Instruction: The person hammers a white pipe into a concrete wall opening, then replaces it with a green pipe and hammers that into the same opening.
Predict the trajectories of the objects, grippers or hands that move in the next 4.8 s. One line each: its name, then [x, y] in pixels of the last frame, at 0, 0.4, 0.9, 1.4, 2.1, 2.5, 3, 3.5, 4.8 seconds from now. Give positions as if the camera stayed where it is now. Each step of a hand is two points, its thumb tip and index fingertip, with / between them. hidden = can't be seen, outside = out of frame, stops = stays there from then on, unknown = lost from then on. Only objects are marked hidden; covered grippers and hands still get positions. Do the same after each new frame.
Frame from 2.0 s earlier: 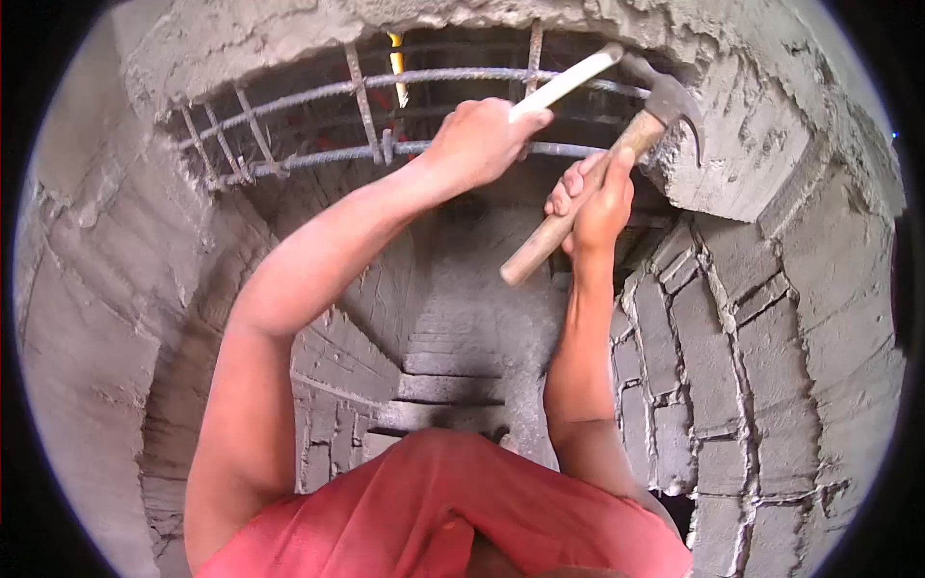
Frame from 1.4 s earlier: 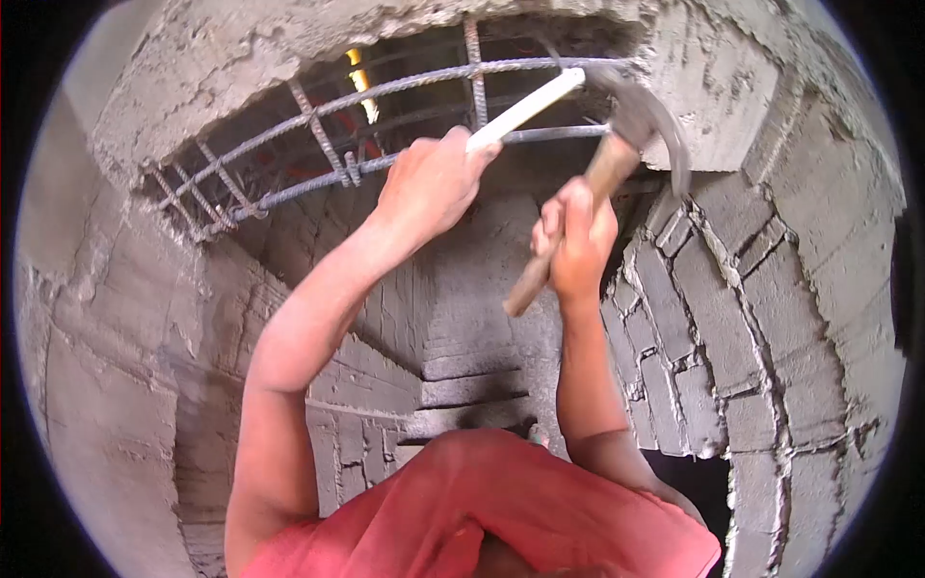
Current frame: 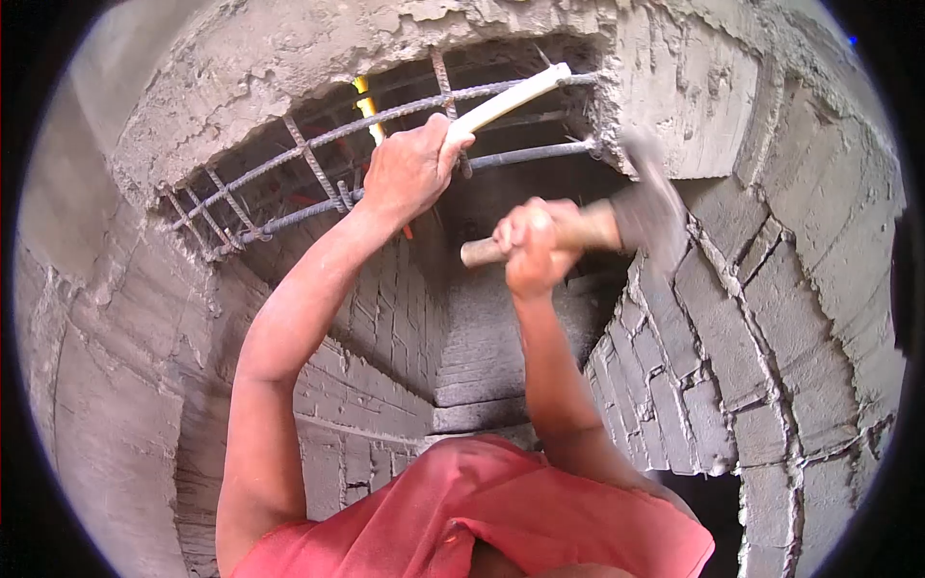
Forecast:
claw hammer with wooden handle: [590, 230] [640, 201] [711, 238] [723, 272] [695, 345] [637, 281] [613, 274] [589, 287] [605, 183]
white pipe with nail: [500, 105] [518, 100] [540, 98] [537, 106] [557, 108] [569, 114] [582, 116] [572, 108] [571, 94]
left hand: [469, 136]/[442, 134] [495, 135]/[465, 145] [519, 133]/[486, 151] [522, 141]/[491, 158] [544, 146]/[533, 155] [555, 150]/[563, 160] [572, 148]/[592, 164] [566, 141]/[586, 162] [570, 132]/[592, 158]
right hand: [536, 214]/[538, 212] [617, 180]/[604, 183] [744, 224]/[707, 225] [732, 247]/[716, 245] [700, 385]/[671, 303] [615, 317]/[599, 261] [589, 313]/[601, 240] [563, 310]/[577, 238] [571, 215]/[593, 198]

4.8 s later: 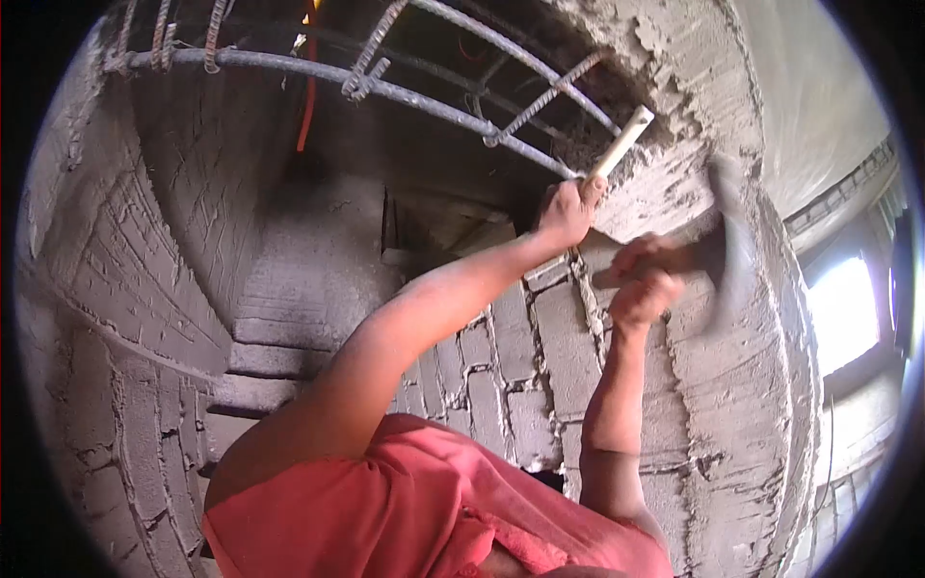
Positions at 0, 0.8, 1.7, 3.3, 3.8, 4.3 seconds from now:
claw hammer with wooden handle: [676, 262] [649, 239] [638, 216] [684, 256] [645, 253] [627, 215]
white pipe with nail: [617, 149] [618, 147] [612, 150] [595, 141] [591, 133] [586, 127]
left hand: [603, 176]/[586, 196] [601, 172]/[593, 192] [594, 176]/[586, 195] [579, 153]/[553, 169] [570, 147]/[538, 158] [550, 148]/[518, 145]
right hand: [660, 273]/[636, 252] [635, 226]/[624, 241] [633, 216]/[622, 238] [674, 251]/[661, 249] [645, 253]/[614, 261] [641, 241]/[622, 242]

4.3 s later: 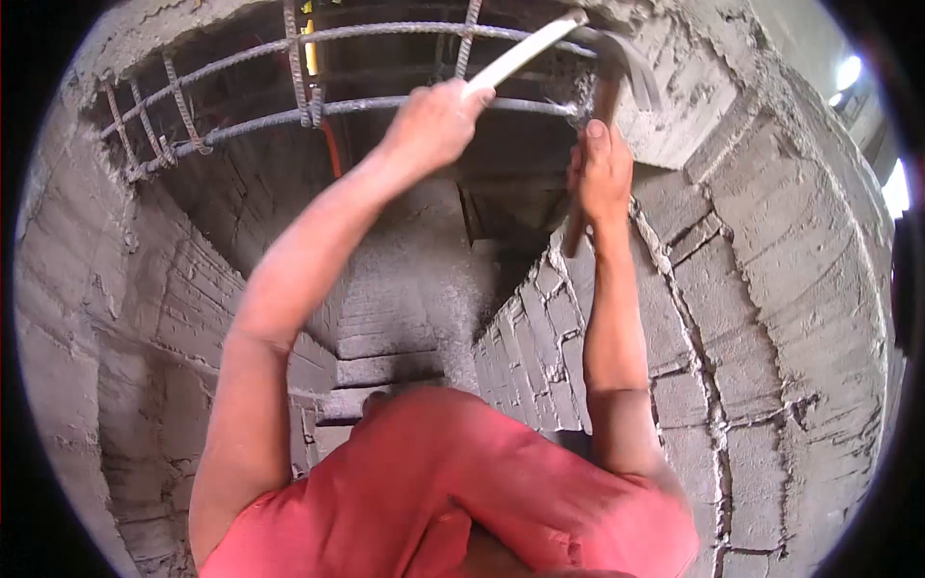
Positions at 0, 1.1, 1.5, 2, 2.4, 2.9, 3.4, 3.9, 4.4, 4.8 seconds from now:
claw hammer with wooden handle: [600, 123] [693, 175] [794, 246] [676, 325] [627, 303] [661, 245] [607, 139] [672, 174] [655, 210] [651, 243]
white pipe with nail: [517, 56] [503, 35] [523, 55] [562, 99] [547, 92] [532, 48] [532, 25] [526, 20] [544, 139] [546, 212]
left hand: [487, 91]/[466, 102] [468, 52]/[430, 65] [490, 89]/[471, 106] [564, 133]/[543, 141] [544, 135]/[523, 137] [502, 73]/[465, 73] [489, 33]/[447, 23] [492, 25]/[445, 24] [495, 151]/[452, 145] [501, 221]/[462, 207]
right hand: [623, 145]/[612, 155] [662, 181]/[635, 148] [833, 356]/[838, 256] [671, 330]/[648, 304] [638, 304]/[607, 297] [676, 259]/[644, 224] [609, 131]/[574, 132] [681, 164]/[662, 156] [661, 216]/[657, 167] [629, 243]/[624, 202]

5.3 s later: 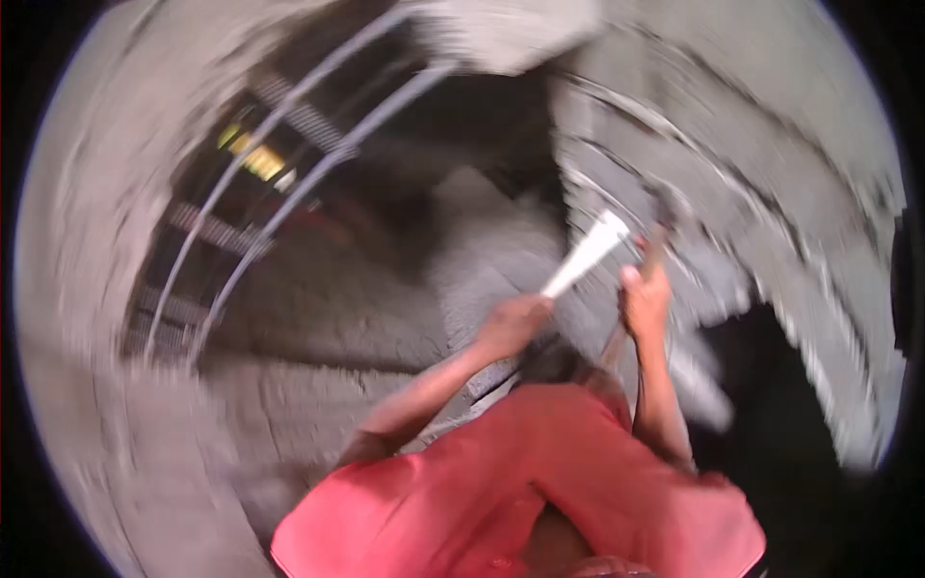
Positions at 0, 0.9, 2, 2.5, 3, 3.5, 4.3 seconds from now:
claw hammer with wooden handle: [646, 275] [659, 504] hidden [673, 454] [565, 310] [546, 246] [544, 254]
green pipe with nail: hidden [620, 561] hidden hidden [371, 241] [287, 181] [286, 160]
left hand: [545, 300]/[537, 306] [607, 428]/[601, 422] [552, 370]/[536, 370] [577, 397]/[571, 383] [379, 273]/[365, 260] [287, 214]/[273, 204] [291, 184]/[291, 175]
right hand: [626, 262]/[634, 249] [651, 504]/[660, 505] [604, 525]/[614, 522] [660, 448]/[669, 442] [519, 305]/[534, 291] [527, 270]/[533, 234] [531, 269]/[530, 253]

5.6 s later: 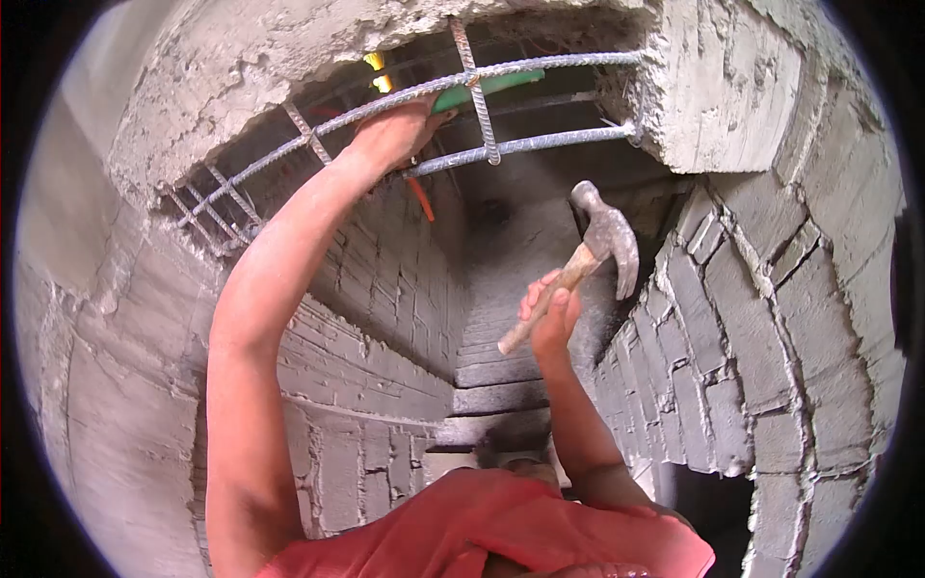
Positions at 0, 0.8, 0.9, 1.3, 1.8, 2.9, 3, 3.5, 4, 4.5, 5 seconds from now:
claw hammer with wooden handle: [568, 279] [546, 236] [544, 228] [555, 228] [575, 192] [536, 142] [533, 140] [548, 142] [544, 145] [549, 157] [586, 186]
green pipe with nail: [481, 87] [491, 72] [494, 72] [499, 71] [500, 53] [499, 56] [496, 56] [489, 55] stops
left hand: [449, 109]/[442, 96] [464, 98]/[459, 91] [461, 99]/[455, 94] [464, 100]/[461, 94] [447, 79]/[440, 63] [471, 98]/[453, 80] [465, 96]/[446, 88] [447, 98]/[443, 91] [453, 103]/[454, 89] [439, 109]/[462, 91] [452, 95]/[456, 89]
right hand: [567, 291]/[546, 278] [541, 244]/[512, 232] [539, 237]/[509, 227] [542, 233]/[518, 215] [560, 200]/[539, 192] [520, 141]/[512, 156] [515, 131]/[511, 150] [541, 137]/[531, 153] [530, 154]/[526, 157] [532, 166]/[530, 172] [570, 186]/[552, 170]

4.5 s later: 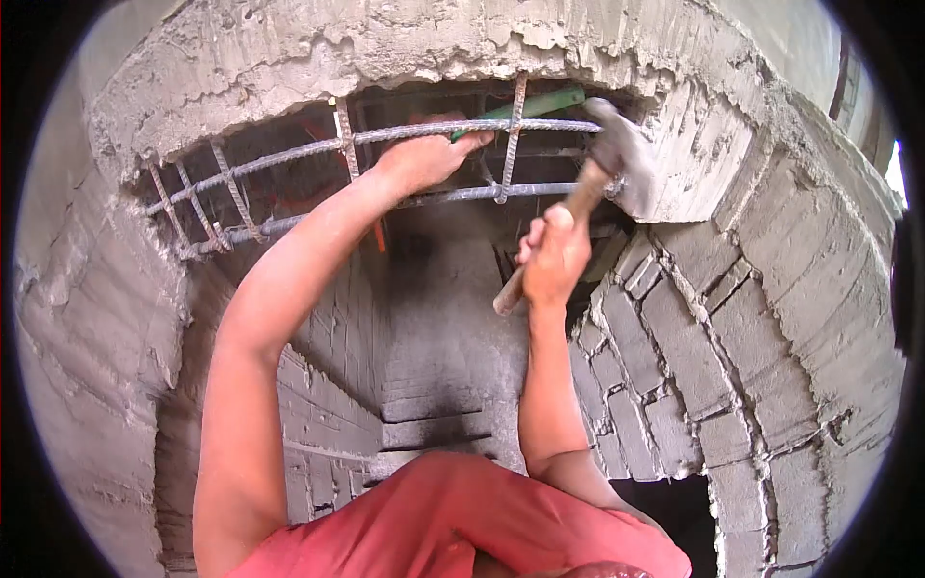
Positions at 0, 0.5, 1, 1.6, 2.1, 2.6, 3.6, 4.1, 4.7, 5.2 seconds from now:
claw hammer with wooden handle: [575, 205] [605, 231] [638, 268] [597, 288] [572, 246] [566, 246] [546, 207] [562, 220] [563, 222] [579, 256]
left hand: [466, 145]/[486, 133] [489, 136]/[483, 130] [491, 136]/[468, 130] [487, 146]/[466, 130] [490, 144]/[457, 130] [493, 145]/[468, 131] [498, 144]/[467, 135] [494, 144]/[464, 135] [497, 142]/[469, 139] [498, 144]/[472, 135]
right hand: [566, 211]/[552, 215] [597, 230]/[575, 216] [634, 269]/[605, 239] [596, 293]/[566, 281] [578, 247]/[543, 224] [591, 239]/[559, 219] [578, 195]/[544, 198] [591, 210]/[560, 208] [595, 213]/[564, 208] [621, 252]/[591, 238]

